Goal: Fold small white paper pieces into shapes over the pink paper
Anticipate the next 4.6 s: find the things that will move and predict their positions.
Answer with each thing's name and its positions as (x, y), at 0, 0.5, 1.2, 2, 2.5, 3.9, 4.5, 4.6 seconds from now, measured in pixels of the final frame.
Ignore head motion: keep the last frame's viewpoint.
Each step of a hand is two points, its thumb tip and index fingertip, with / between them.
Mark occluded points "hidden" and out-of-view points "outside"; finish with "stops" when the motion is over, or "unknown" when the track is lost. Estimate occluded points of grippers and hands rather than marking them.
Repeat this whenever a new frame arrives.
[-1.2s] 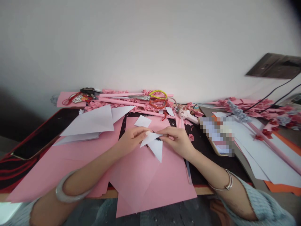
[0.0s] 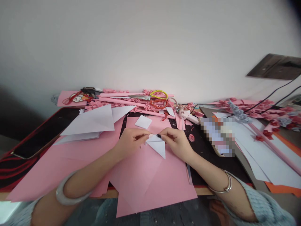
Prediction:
folded white paper piece: (157, 144) (157, 144) (157, 146) (157, 142) (161, 139) (154, 134) (154, 128) (152, 127)
left hand: (150, 135)/(153, 137) (148, 133)/(153, 136) (149, 135)/(153, 138) (148, 134)/(152, 136) (143, 128)/(146, 130) (148, 134)/(152, 125) (148, 131)/(149, 121) (146, 130)/(147, 121)
right hand: (161, 136)/(159, 139) (163, 135)/(161, 140) (162, 136)/(157, 139) (161, 135)/(158, 138) (166, 131)/(165, 136) (164, 132)/(166, 124) (169, 131)/(165, 117) (167, 135)/(159, 120)

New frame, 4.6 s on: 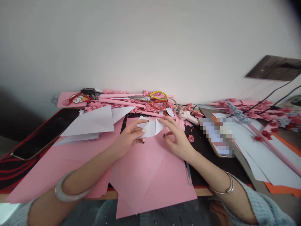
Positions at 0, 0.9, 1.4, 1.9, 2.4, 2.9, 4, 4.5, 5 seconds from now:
folded white paper piece: (151, 128) (155, 140) (152, 148) (155, 150) (154, 151) (154, 151) (156, 142) (154, 142) (149, 134)
left hand: (146, 130)/(147, 121) (148, 133)/(148, 136) (143, 141)/(150, 140) (138, 148)/(148, 138) (140, 148)/(148, 139) (140, 148)/(149, 139) (150, 135)/(153, 130) (150, 139)/(153, 134) (146, 129)/(145, 127)
right hand: (167, 136)/(159, 120) (161, 136)/(159, 136) (158, 138)/(157, 139) (156, 139)/(156, 140) (155, 139)/(156, 143) (155, 140)/(156, 143) (160, 132)/(160, 138) (159, 133)/(159, 138) (154, 141)/(148, 131)

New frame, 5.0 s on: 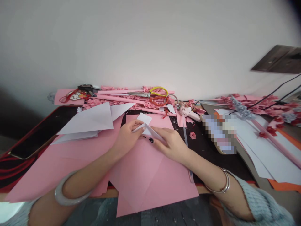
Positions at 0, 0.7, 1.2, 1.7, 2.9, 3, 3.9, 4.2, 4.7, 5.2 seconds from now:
folded white paper piece: (150, 131) (149, 137) (153, 129) (153, 132) (160, 128) (158, 131) (155, 126) (154, 125) (153, 137) (155, 138)
left hand: (146, 126)/(146, 125) (149, 128)/(150, 130) (147, 128)/(150, 126) (148, 130)/(152, 131) (145, 125)/(149, 119) (150, 130)/(154, 121) (148, 131)/(152, 125) (143, 124)/(147, 119) (143, 132)/(148, 130) (147, 137)/(145, 139)
right hand: (155, 139)/(148, 129) (157, 133)/(156, 130) (165, 128)/(157, 127) (161, 131)/(154, 130) (168, 122)/(165, 125) (164, 124)/(160, 125) (163, 132)/(155, 120) (167, 125)/(160, 123) (163, 134)/(160, 135) (160, 135)/(163, 138)

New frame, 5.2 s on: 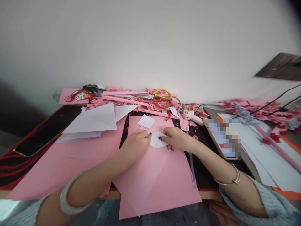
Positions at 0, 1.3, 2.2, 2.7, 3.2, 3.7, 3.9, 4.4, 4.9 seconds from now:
left hand: (150, 140)/(148, 141) (152, 141)/(150, 144) (150, 138)/(152, 137) (149, 141)/(153, 134) stops
right hand: (163, 138)/(166, 141) (157, 134)/(159, 137) (163, 133)/(164, 139) (163, 135)/(164, 140) stops

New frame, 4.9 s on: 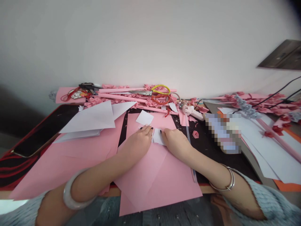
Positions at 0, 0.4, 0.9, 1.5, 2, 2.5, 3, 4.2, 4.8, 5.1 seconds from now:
folded white paper piece: (158, 137) (160, 137) (163, 132) (160, 127) (158, 139) (153, 127) (156, 131) (158, 133) (157, 142) (157, 143)
small white paper scrap: hidden hidden (149, 133) (145, 128) stops
left hand: (149, 137)/(153, 130) (148, 138)/(153, 131) (149, 134)/(152, 122) (147, 125)/(149, 117) (156, 132)/(160, 125) (149, 125)/(144, 113) (157, 137)/(155, 136) (150, 131)/(158, 129) (152, 138)/(155, 135) (153, 138)/(154, 139)
right hand: (164, 132)/(166, 137) (168, 133)/(168, 137) (170, 128)/(170, 134) (168, 127)/(163, 129) (163, 133)/(157, 134) (161, 130)/(162, 136) (160, 131)/(164, 139) (167, 126)/(163, 128) (162, 131)/(163, 134) (160, 132)/(162, 135)

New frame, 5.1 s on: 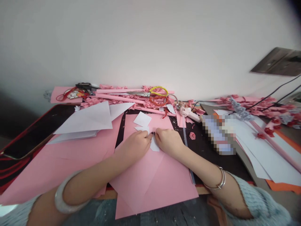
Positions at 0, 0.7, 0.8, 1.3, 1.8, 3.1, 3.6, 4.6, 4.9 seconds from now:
folded white paper piece: (154, 144) (155, 144) (154, 144) (157, 136) (157, 140) (151, 129) (153, 132) (153, 133) (157, 129)
left hand: (150, 139)/(151, 140) (150, 139)/(149, 143) (150, 139)/(149, 143) (149, 130)/(152, 122) (156, 135)/(156, 138) (151, 127)/(153, 128) (149, 130)/(153, 132) (149, 132)/(154, 133) (142, 124)/(146, 125)
right hand: (157, 133)/(159, 136) (157, 135)/(159, 138) (157, 135)/(159, 137) (161, 126)/(164, 134) (160, 130)/(162, 136) (162, 132)/(153, 129) (161, 131)/(156, 131) (160, 132)/(156, 134) (166, 129)/(163, 132)

